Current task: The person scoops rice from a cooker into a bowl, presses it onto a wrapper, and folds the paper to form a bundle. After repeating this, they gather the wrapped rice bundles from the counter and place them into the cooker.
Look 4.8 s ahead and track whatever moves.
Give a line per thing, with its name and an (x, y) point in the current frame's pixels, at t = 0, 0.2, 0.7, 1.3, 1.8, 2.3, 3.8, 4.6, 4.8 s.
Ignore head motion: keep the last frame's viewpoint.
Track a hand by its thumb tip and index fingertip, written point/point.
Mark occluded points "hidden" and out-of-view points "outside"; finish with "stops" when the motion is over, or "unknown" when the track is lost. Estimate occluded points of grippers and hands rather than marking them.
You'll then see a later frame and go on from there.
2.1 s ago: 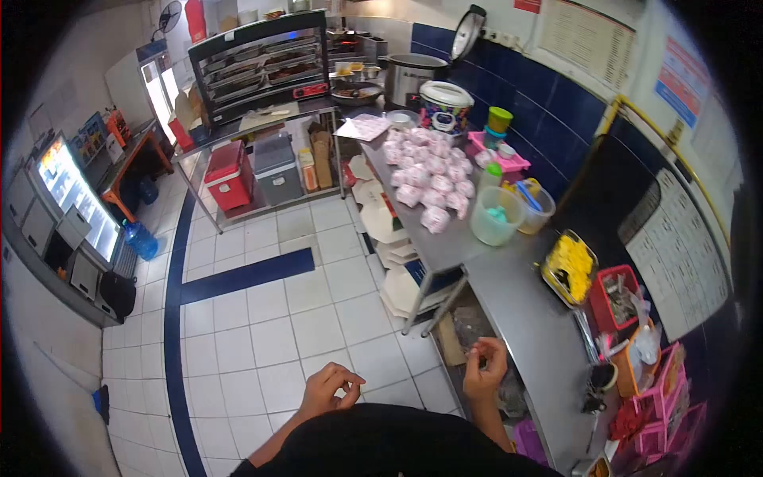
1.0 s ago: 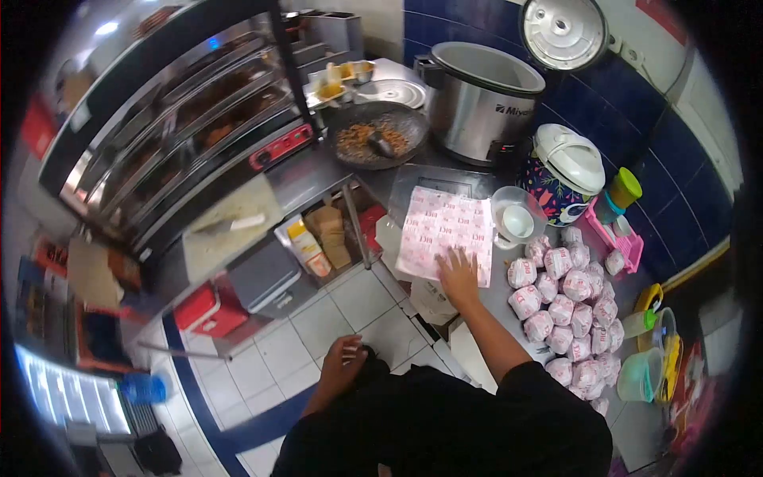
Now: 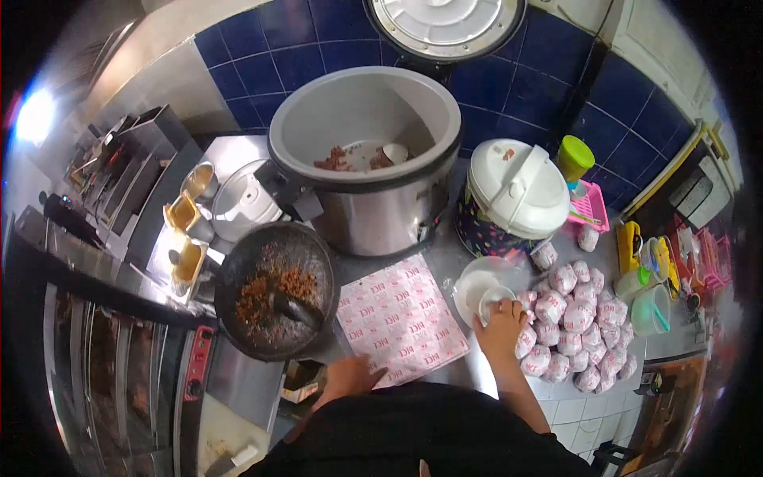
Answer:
pink printed rice wrapper sheets: (401, 322) (384, 283) stops
small white bowl: (496, 305) (493, 302) (246, 276) (239, 251) (237, 239) (238, 228) (327, 117) (292, 118) (285, 117)
white plastic rice paddle: (395, 154) (395, 154) (395, 154) (359, 142) (330, 178) (355, 190) (309, 88) hidden hidden
left hand: (380, 369)/(360, 352) (391, 329)/(402, 312) (206, 255)/(263, 229) (225, 222)/(268, 207) (219, 212)/(260, 192) (210, 202)/(250, 178) (283, 79)/(316, 74) (247, 95)/(263, 80) (244, 97)/(260, 81)
right hand: (484, 310)/(495, 298) (468, 300)/(473, 294) (357, 130)/(364, 127) (379, 138)/(379, 130) (352, 165)/(347, 165) (370, 185)/(366, 191) (329, 89)/(324, 89) (367, 172)/(366, 175) (381, 140)/(381, 138)

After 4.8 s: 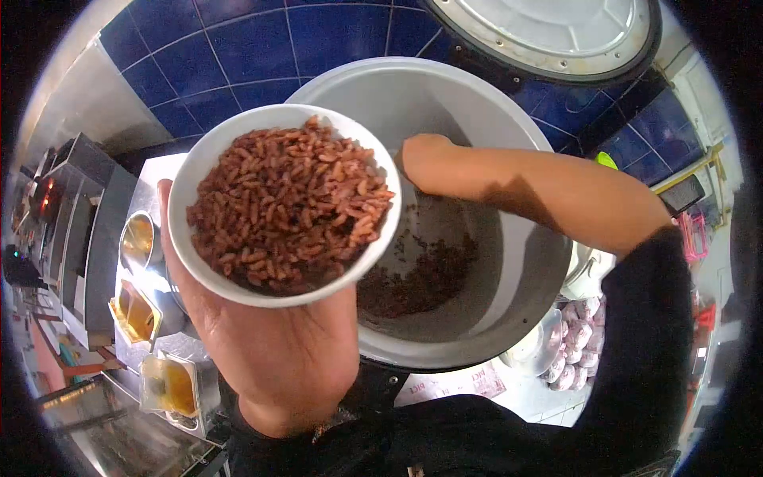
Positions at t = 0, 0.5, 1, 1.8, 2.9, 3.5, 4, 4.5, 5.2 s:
small white bowl: (284, 205) (276, 201) (272, 220) (254, 220) (396, 199) (413, 207) (451, 220) (430, 197) (423, 217)
white plastic rice paddle: hidden hidden (466, 215) (364, 226) (436, 143) (482, 219) (484, 142) (519, 167) (475, 227)
left hand: (177, 229)/(209, 151) (184, 220)/(210, 152) (190, 225)/(194, 167) (214, 205)/(223, 127) (322, 137)/(387, 104) (355, 123)/(405, 104) (428, 141)/(468, 142) (377, 147)/(424, 127) (385, 164)/(444, 137)
right hand: (422, 183)/(417, 175) (436, 183)/(436, 177) (483, 205)/(474, 202) (365, 223)/(371, 226) (506, 243)/(507, 145) (518, 271)/(488, 231) (549, 161)/(510, 156) (565, 212)/(529, 182) (530, 245)/(487, 221)

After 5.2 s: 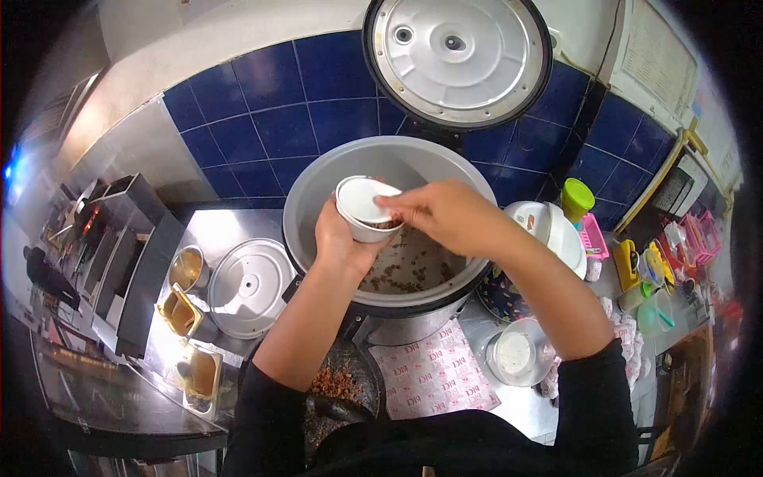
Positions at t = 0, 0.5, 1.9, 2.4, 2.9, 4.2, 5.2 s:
small white bowl: (367, 212) (361, 208) (292, 206) (300, 198) (343, 199) (341, 203) (355, 198)
white plastic rice paddle: (374, 200) (373, 197) (379, 290) (383, 265) (373, 155) (350, 194) (370, 151)
left hand: (344, 186)/(375, 173) (325, 176)/(355, 169) (280, 194)/(271, 185) (262, 193)/(276, 168) (306, 183)/(329, 167) (313, 176)/(336, 166) (316, 172)/(339, 160)
right hand: (400, 203)/(386, 201) (396, 203)/(384, 200) (384, 278)/(381, 278) (394, 256)/(389, 259) (405, 159)/(400, 145) (374, 208)/(361, 203) (395, 162)/(387, 169)

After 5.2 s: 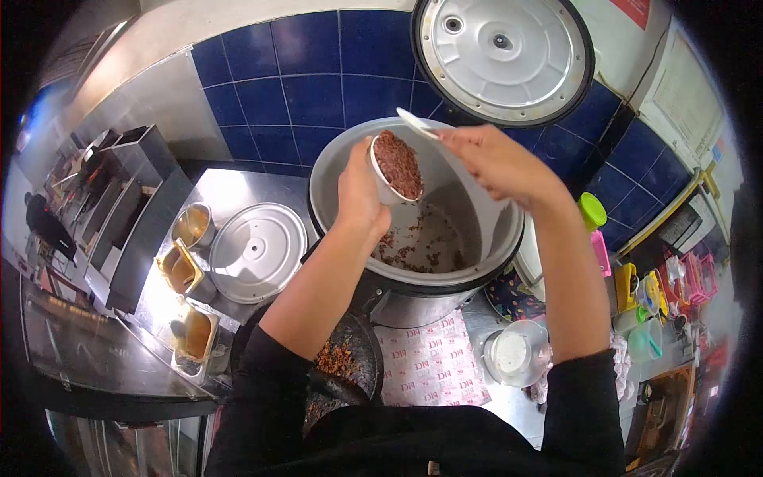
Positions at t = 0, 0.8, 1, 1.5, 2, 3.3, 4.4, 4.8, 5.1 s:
small white bowl: (393, 171) (389, 166) (367, 164) (317, 160) (315, 170) (320, 174) (298, 162) (345, 164) (362, 176)
white plastic rice paddle: (421, 125) (426, 136) (447, 151) (366, 223) (392, 224) (406, 284) (367, 191) (412, 120) (384, 154)
left hand: (359, 137)/(383, 131) (353, 141)/(380, 133) (332, 136)/(358, 130) (335, 159)/(325, 139) (332, 171)/(325, 150) (324, 180)/(342, 158) (261, 159)/(274, 133) (301, 146)/(323, 131) (328, 145)/(355, 134)
right hand: (445, 140)/(432, 147) (444, 156)/(426, 147) (462, 154)/(455, 146) (389, 219)/(386, 217) (419, 227)/(415, 227) (408, 257)/(418, 255) (386, 182)/(383, 189) (435, 123)/(439, 123) (414, 193)/(406, 155)

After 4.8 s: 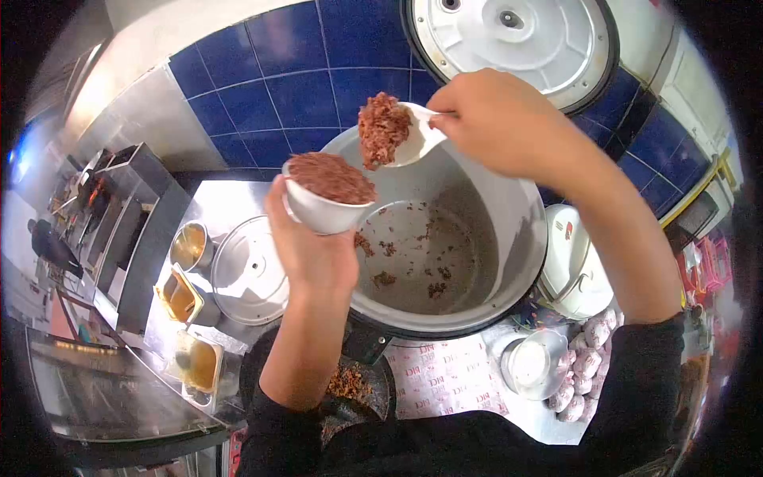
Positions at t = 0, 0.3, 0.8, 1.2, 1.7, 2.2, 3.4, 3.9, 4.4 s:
small white bowl: (328, 194) (351, 205) (366, 207) (380, 210) (380, 212) (351, 199) (317, 198) (322, 195) (533, 335)
white plastic rice paddle: (408, 131) (375, 177) (394, 174) (404, 180) (372, 176) (378, 171) (362, 231) (409, 258) (409, 258)
left hand: (269, 180)/(297, 153) (303, 173)/(338, 152) (320, 173)/(358, 154) (333, 172)/(369, 157) (331, 175)/(374, 159) (308, 164)/(345, 146) (270, 194)/(298, 159) (262, 179)/(301, 148) (431, 334)/(479, 276)
right hand: (439, 133)/(444, 130) (417, 231)/(403, 182) (423, 207)/(403, 178) (437, 214)/(419, 193) (390, 189)/(399, 184) (411, 191)/(389, 181) (381, 226)/(370, 220) (438, 202)/(417, 170) (532, 392)/(550, 297)

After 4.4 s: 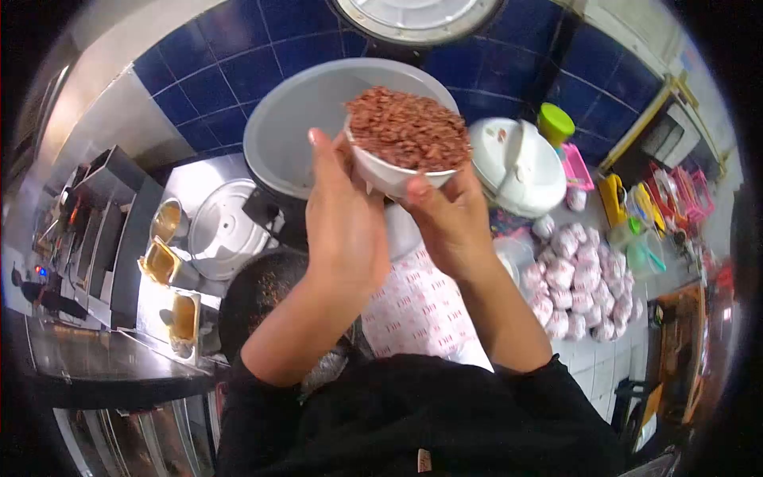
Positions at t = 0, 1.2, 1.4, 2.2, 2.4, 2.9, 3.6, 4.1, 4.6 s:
small white bowl: (405, 145) hidden hidden hidden hidden (411, 325) (484, 270) (502, 279) (502, 279)
left hand: (302, 138)/(356, 120) (449, 321)/(442, 307) (445, 327)/(442, 315) (437, 319)/(438, 307) (438, 320)/(441, 310) (407, 395)/(404, 390) (452, 382)/(447, 366) stops
right hand: (407, 180)/(421, 122) (396, 319)/(391, 298) (395, 311)/(390, 289) (396, 303)/(386, 279) (396, 304)/(387, 280) (414, 341)/(407, 310) (478, 287)/(496, 252) (486, 356)/(482, 347) (489, 357)/(486, 354)

